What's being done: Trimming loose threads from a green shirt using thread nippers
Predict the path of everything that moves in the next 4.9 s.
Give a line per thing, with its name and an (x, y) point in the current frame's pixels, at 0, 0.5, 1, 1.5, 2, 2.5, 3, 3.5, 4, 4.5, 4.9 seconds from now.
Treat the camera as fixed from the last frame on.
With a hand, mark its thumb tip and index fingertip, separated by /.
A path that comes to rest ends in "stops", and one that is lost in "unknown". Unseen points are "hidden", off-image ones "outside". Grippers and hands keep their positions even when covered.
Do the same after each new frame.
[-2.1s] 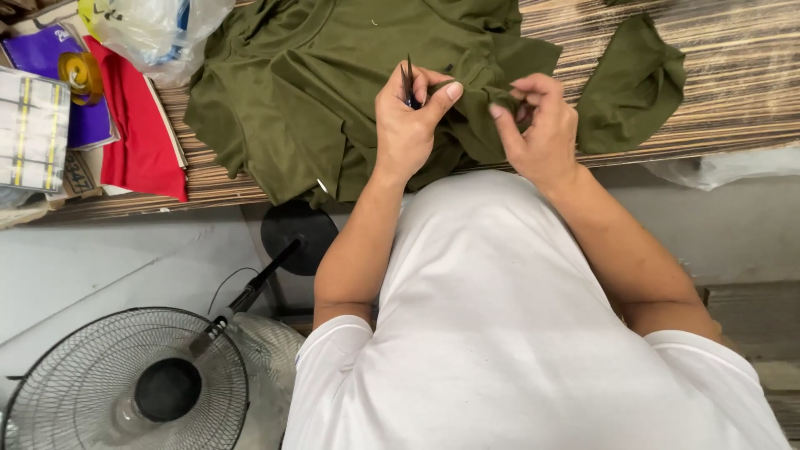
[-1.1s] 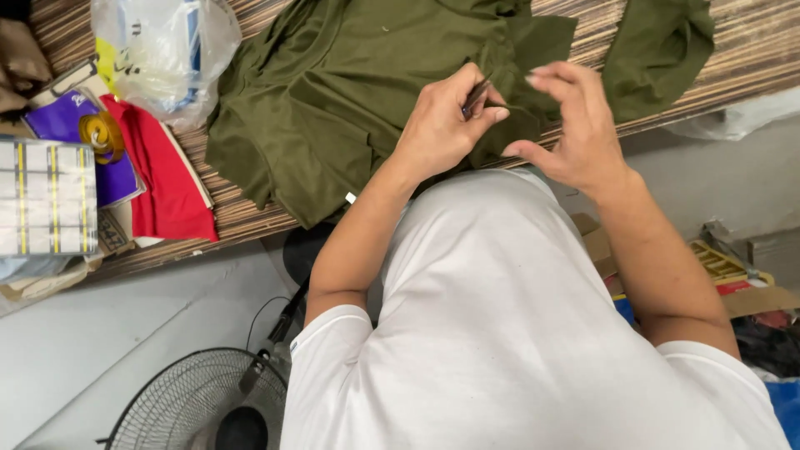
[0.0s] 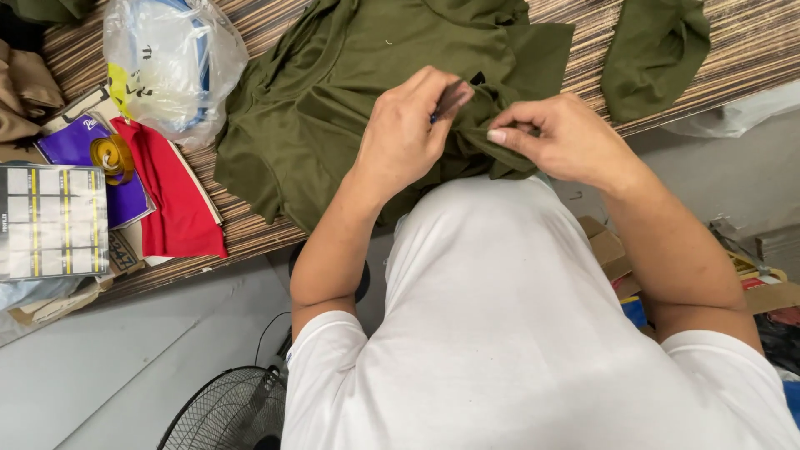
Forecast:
thread nippers with blue handle: (448, 103) (453, 152) (391, 128) (400, 110) (357, 122) (488, 104) (508, 97) (503, 102) (502, 116) (479, 109) (425, 99)
left hand: (460, 102)/(459, 99) (443, 149)/(453, 145) (411, 123)/(392, 138) (404, 67)/(406, 105) (353, 84)/(369, 117) (529, 104)/(494, 105) (533, 77)/(514, 86) (533, 73)/(514, 92) (526, 86)/(512, 110) (511, 88)/(497, 106) (453, 66)/(467, 68)
right hand: (492, 137)/(495, 137) (504, 142)/(504, 147) (545, 100)/(546, 108) (563, 72)/(532, 54) (580, 56)/(569, 11) (562, 77)/(537, 46) (530, 104)/(530, 99) (503, 117)/(507, 108) (533, 88)/(520, 86) (538, 123)/(520, 112) (580, 72)/(552, 57)

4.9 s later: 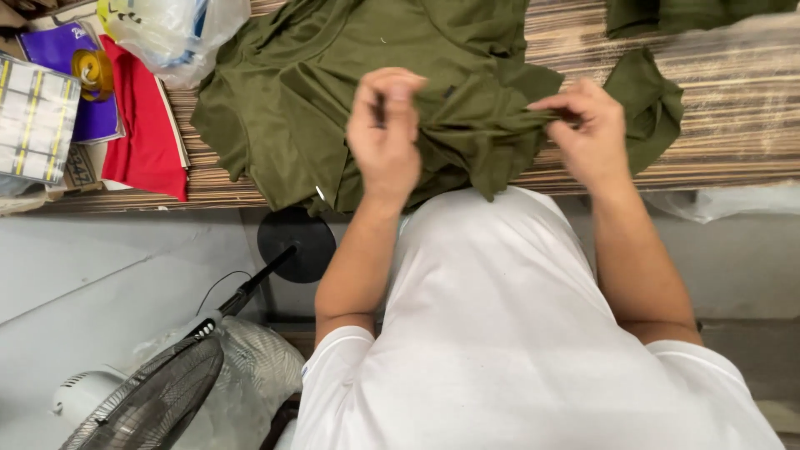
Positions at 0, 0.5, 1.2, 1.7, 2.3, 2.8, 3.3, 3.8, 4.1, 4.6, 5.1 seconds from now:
olive green shirt: (365, 94) (362, 97) (362, 102) (361, 97) (363, 96) (365, 97) (364, 95) (365, 95) (367, 101) (350, 101) (352, 100)
thread nippers with blue handle: (380, 110) (384, 107) (426, 142) (393, 135) (396, 131) (389, 130) (379, 142) (341, 154) (367, 146) (359, 155) (373, 135)
left hand: (410, 88)/(428, 93) (403, 87)/(419, 97) (435, 148)/(407, 157) (418, 131)/(382, 148) (432, 122)/(396, 146) (424, 121)/(393, 145) (416, 132)/(386, 156) (364, 135)/(341, 161) (407, 140)/(375, 167) (393, 158)/(352, 169) (400, 114)/(378, 145)
right hand: (550, 126)/(529, 105) (456, 127)/(458, 125) (535, 110)/(534, 121) (549, 98)/(521, 91) (518, 84)/(536, 83) (497, 110)/(495, 95) (512, 103)/(501, 90) (535, 141)/(523, 137) (481, 135)/(474, 112) (476, 119)/(477, 119) (468, 136)/(474, 140)

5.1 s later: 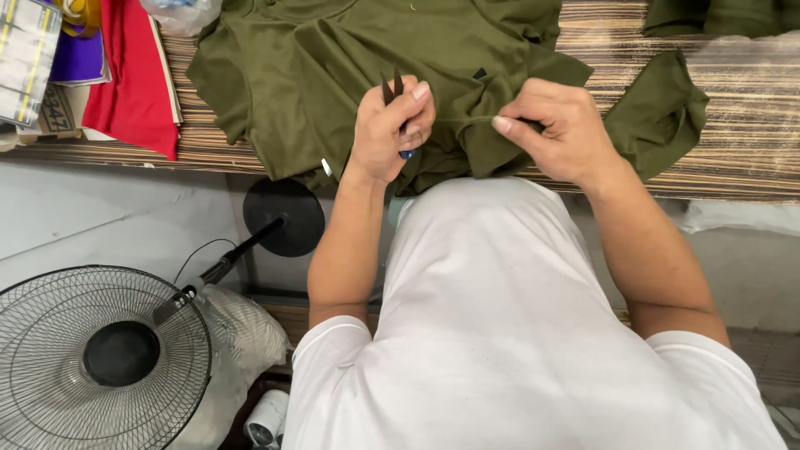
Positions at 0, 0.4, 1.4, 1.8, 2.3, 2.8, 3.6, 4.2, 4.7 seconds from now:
olive green shirt: (375, 70) (377, 69) (383, 63) (388, 62) (381, 66) (381, 69) (382, 63) (388, 61) (381, 55)
thread nippers with blue handle: (398, 110) (409, 96) (428, 104) (430, 85) (486, 105) (429, 87) (459, 87) (441, 72) (436, 76)
left hand: (429, 90)/(400, 121) (415, 75)/(440, 77) (479, 117)/(424, 115) (469, 90)/(419, 111) (498, 114)/(462, 115) (461, 69)/(428, 98) (488, 102)/(448, 98) (470, 96)/(436, 86) (452, 100)/(429, 91)
right hand: (494, 121)/(499, 127) (480, 121)/(489, 138) (507, 118)/(513, 121) (487, 147)/(483, 129) (532, 103)/(508, 83) (501, 123)/(518, 128) (514, 108)/(518, 100) (498, 114)/(509, 106) (516, 116)/(521, 125)

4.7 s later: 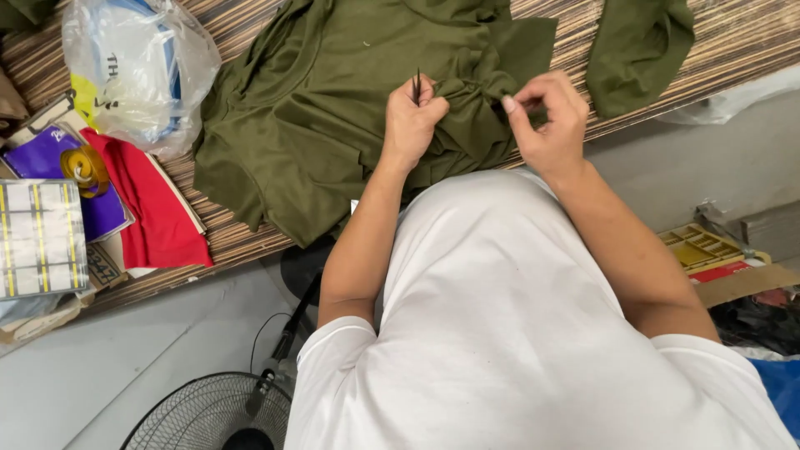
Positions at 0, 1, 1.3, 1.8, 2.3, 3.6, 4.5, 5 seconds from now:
olive green shirt: (362, 98) (362, 93) (364, 93) (361, 93) (365, 87) (404, 115) (391, 104) (377, 102)
thread nippers with blue handle: (416, 90) (430, 87) (436, 91) (368, 108) (364, 107) (408, 100) (313, 110) (389, 87)
left hand: (440, 105)/(416, 107) (446, 105)/(420, 105) (446, 112)/(422, 107) (395, 102)/(372, 121) (389, 108)/(368, 122) (398, 54)/(422, 88) (321, 85)/(318, 124) (419, 68)/(393, 85)
right hand: (509, 93)/(518, 99) (480, 87)/(481, 87) (476, 86)/(477, 80) (516, 81)/(521, 88) (530, 92)/(533, 79) (487, 130)/(489, 105) (554, 48)/(562, 47) outside/(573, 6)

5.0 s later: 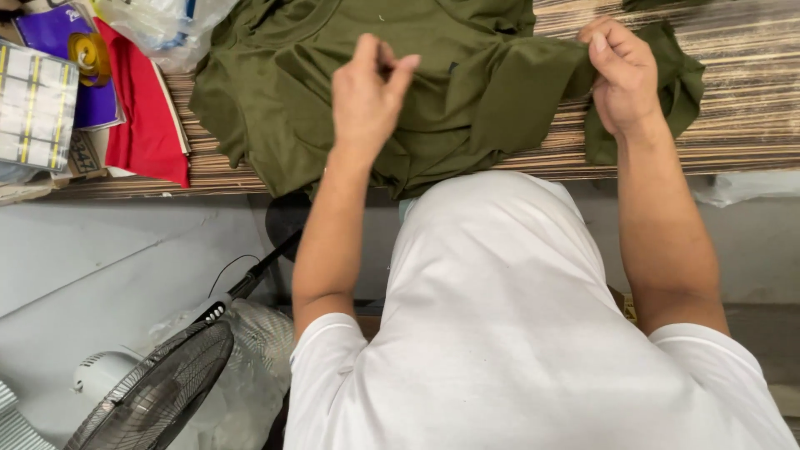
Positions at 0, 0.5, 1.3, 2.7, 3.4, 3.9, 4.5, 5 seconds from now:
thread nippers with blue handle: (381, 69) (444, 78) (540, 150) (443, 72) (465, 51) (431, 92) (465, 122) (375, 100)
left hand: (414, 60)/(386, 68) (468, 57)/(472, 48) (556, 147)/(563, 144) (465, 56)/(478, 66) (486, 57)/(476, 70) (454, 93)/(450, 108) (488, 121)/(482, 116) (404, 107)/(401, 110)
right hand: (592, 39)/(583, 48) (527, 74)/(549, 32) (550, 121)/(553, 123) (671, 206)/(670, 215) (505, 139)/(524, 105) (582, 59)/(574, 53) (549, 56)/(540, 67) (517, 109)/(539, 86)

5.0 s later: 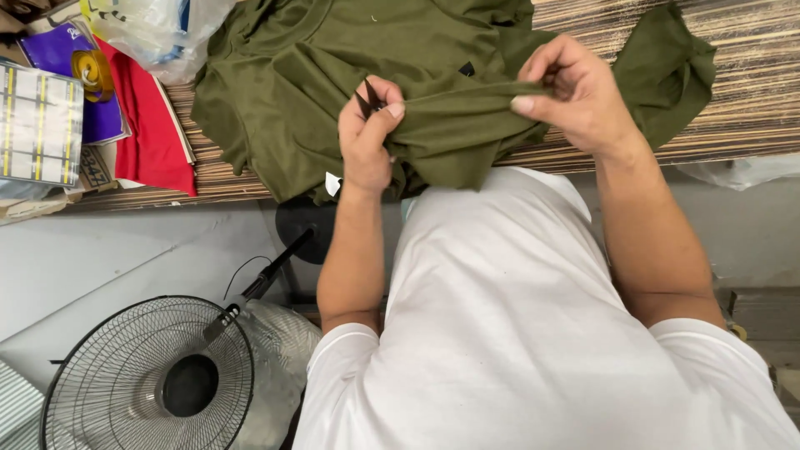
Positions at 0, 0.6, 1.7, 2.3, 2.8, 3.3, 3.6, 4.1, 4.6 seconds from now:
olive green shirt: (372, 80) (374, 77) (367, 79) (363, 76) (365, 74) (361, 74) (367, 68) (352, 76) hidden
thread nippers with blue handle: (370, 103) (347, 99) (350, 125) (444, 105) (428, 99) (428, 102) (437, 125) (373, 191) (345, 123)
left hand: (400, 107)/(396, 111) (373, 104)/(372, 110) (375, 120)/(373, 122) (461, 99)/(465, 74) (448, 86)/(452, 82) (422, 95)/(421, 94) (454, 110)/(454, 126) (392, 163)/(411, 179) (325, 87)/(345, 109)
right hand: (518, 103)/(540, 78) (488, 125)/(494, 86) (498, 107)/(487, 61) (482, 101)/(480, 50) (474, 96)/(473, 56) (456, 108)/(452, 79) (450, 110)/(447, 110) (428, 156)/(417, 140) unknown

